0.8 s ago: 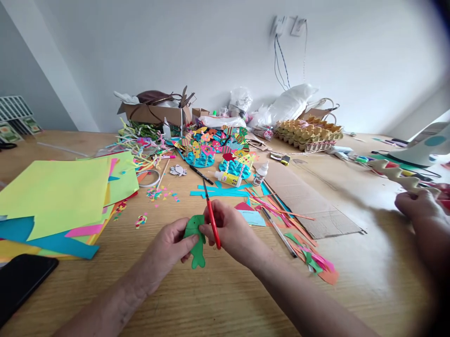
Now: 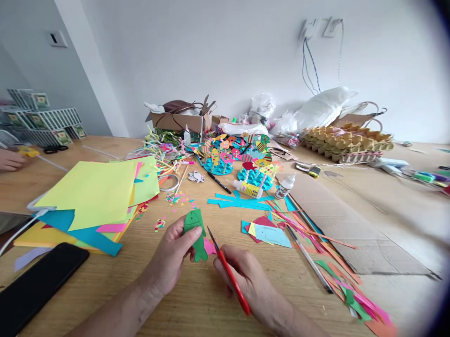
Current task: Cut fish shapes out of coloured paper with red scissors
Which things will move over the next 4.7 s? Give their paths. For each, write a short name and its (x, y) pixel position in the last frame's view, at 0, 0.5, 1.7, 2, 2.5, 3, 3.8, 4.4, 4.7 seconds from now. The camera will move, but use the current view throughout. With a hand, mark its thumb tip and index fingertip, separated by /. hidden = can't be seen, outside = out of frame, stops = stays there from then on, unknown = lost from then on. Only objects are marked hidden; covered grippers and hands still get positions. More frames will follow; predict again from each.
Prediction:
red-handled scissors: (228, 270) (244, 242) (231, 273) stops
green paper fish: (196, 235) (212, 255) (198, 235) stops
left hand: (203, 227)/(198, 238) (222, 249)/(221, 254) (206, 229)/(204, 235) (207, 230)/(204, 234) (206, 229)/(205, 233) (206, 229)/(205, 235) stops
right hand: (214, 257)/(222, 277) (224, 244)/(230, 239) (215, 264)/(227, 283) stops

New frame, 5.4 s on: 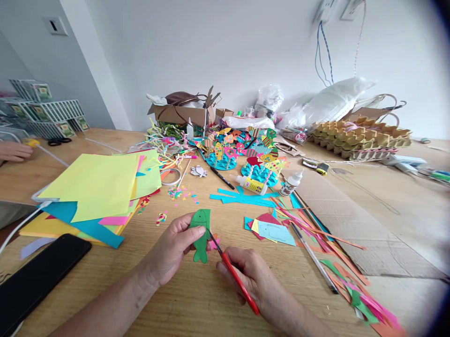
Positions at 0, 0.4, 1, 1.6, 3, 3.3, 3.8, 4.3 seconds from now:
green paper fish: (201, 235) (202, 235) (207, 240) (208, 242) stops
left hand: (209, 227)/(210, 232) (207, 225)/(202, 235) (212, 229)/(209, 237) (212, 231)/(209, 238) (213, 233)/(211, 238) (213, 232)/(209, 239) stops
right hand: (216, 261)/(232, 280) (216, 262)/(229, 280) (214, 258)/(220, 281) (211, 263)/(212, 280) (211, 262)/(206, 276) stops

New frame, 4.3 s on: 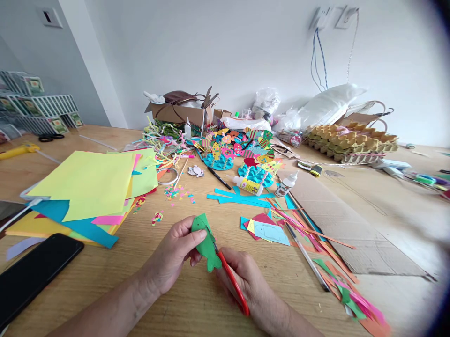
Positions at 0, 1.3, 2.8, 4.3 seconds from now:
green paper fish: (207, 242) (206, 248) (205, 251) (203, 259)
right hand: (210, 259)/(202, 273) (212, 258)/(213, 280) (207, 261)/(213, 281) (209, 265)/(218, 282)

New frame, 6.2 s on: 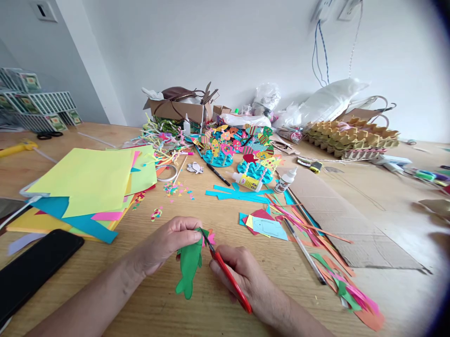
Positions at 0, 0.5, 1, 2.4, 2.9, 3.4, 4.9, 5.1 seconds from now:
green paper fish: (190, 263) (182, 267) (175, 271) (181, 262) (180, 263) (178, 262) stops
left hand: (205, 234)/(194, 246) (202, 242)/(189, 252) (198, 248)/(199, 256) (201, 238)/(187, 247) (201, 239)/(187, 247) (200, 240)/(186, 248) (198, 243)/(186, 251) (199, 243)/(189, 250)
right hand: (207, 262)/(226, 277) (206, 271)/(228, 282) (210, 271)/(230, 285) (213, 266)/(230, 280) (211, 265)/(230, 280) (211, 266)/(229, 282) stops

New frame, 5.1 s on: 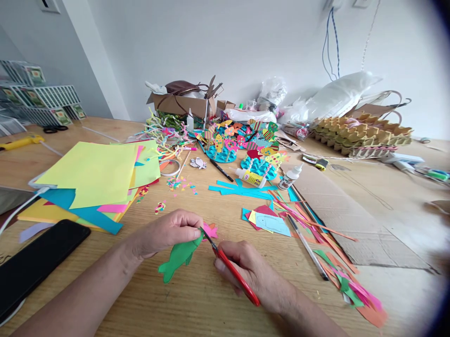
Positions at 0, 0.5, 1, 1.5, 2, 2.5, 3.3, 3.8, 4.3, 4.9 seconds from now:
red-handled scissors: (229, 265) (229, 266) (229, 269) (229, 276) (244, 285) (213, 268) (203, 278) (267, 254) (357, 277) (300, 257)
green paper fish: (180, 255) (178, 256) (174, 257) (167, 266) (180, 254) (176, 206) (183, 212) (200, 239) (213, 245) (211, 238)
left hand: (202, 236)/(193, 242) (201, 236)/(191, 244) (198, 241)/(188, 245) (194, 251)/(179, 251) (196, 240)/(185, 242) (182, 202)/(179, 199) (185, 207)/(188, 190) (203, 227)/(204, 228) (206, 240)/(216, 234) (206, 237)/(215, 232)
right hand: (215, 261)/(230, 274) (213, 262)/(231, 275) (213, 265)/(229, 278) (210, 275)/(234, 285) (227, 288)/(252, 296) (219, 269)/(215, 268) (217, 275)/(209, 277) (275, 254)/(265, 250) (366, 282)/(357, 277) (301, 255)/(298, 256)

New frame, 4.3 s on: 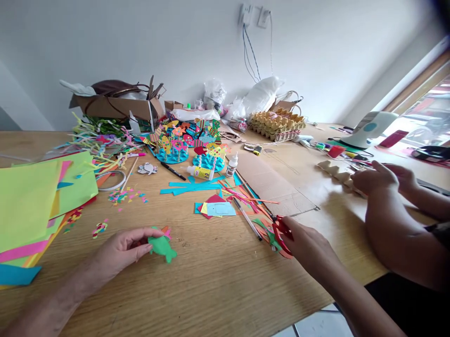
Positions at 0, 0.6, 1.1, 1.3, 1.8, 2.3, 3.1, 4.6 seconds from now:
red-handled scissors: (278, 230) (241, 230) (236, 226) (239, 211) (223, 204) (222, 203) (224, 204) (220, 192)
light blue paper with fish outline: (221, 209) (221, 209) (221, 209) (221, 209) (221, 209) (221, 209) (214, 208) (190, 203)
left hand: (156, 246)/(167, 236) (155, 242)/(167, 234) (148, 237)/(156, 229) (157, 250)/(172, 234) (156, 241)/(168, 231) (155, 234)/(164, 225) (206, 214)/(209, 202) (165, 197)/(173, 194)
right hand: (283, 231)/(279, 230) (241, 228)/(240, 230) (237, 224)/(236, 225) (242, 216)/(236, 209) (230, 212)/(223, 204) (229, 211)/(220, 197) (230, 211)/(222, 201) (206, 203)/(212, 197)

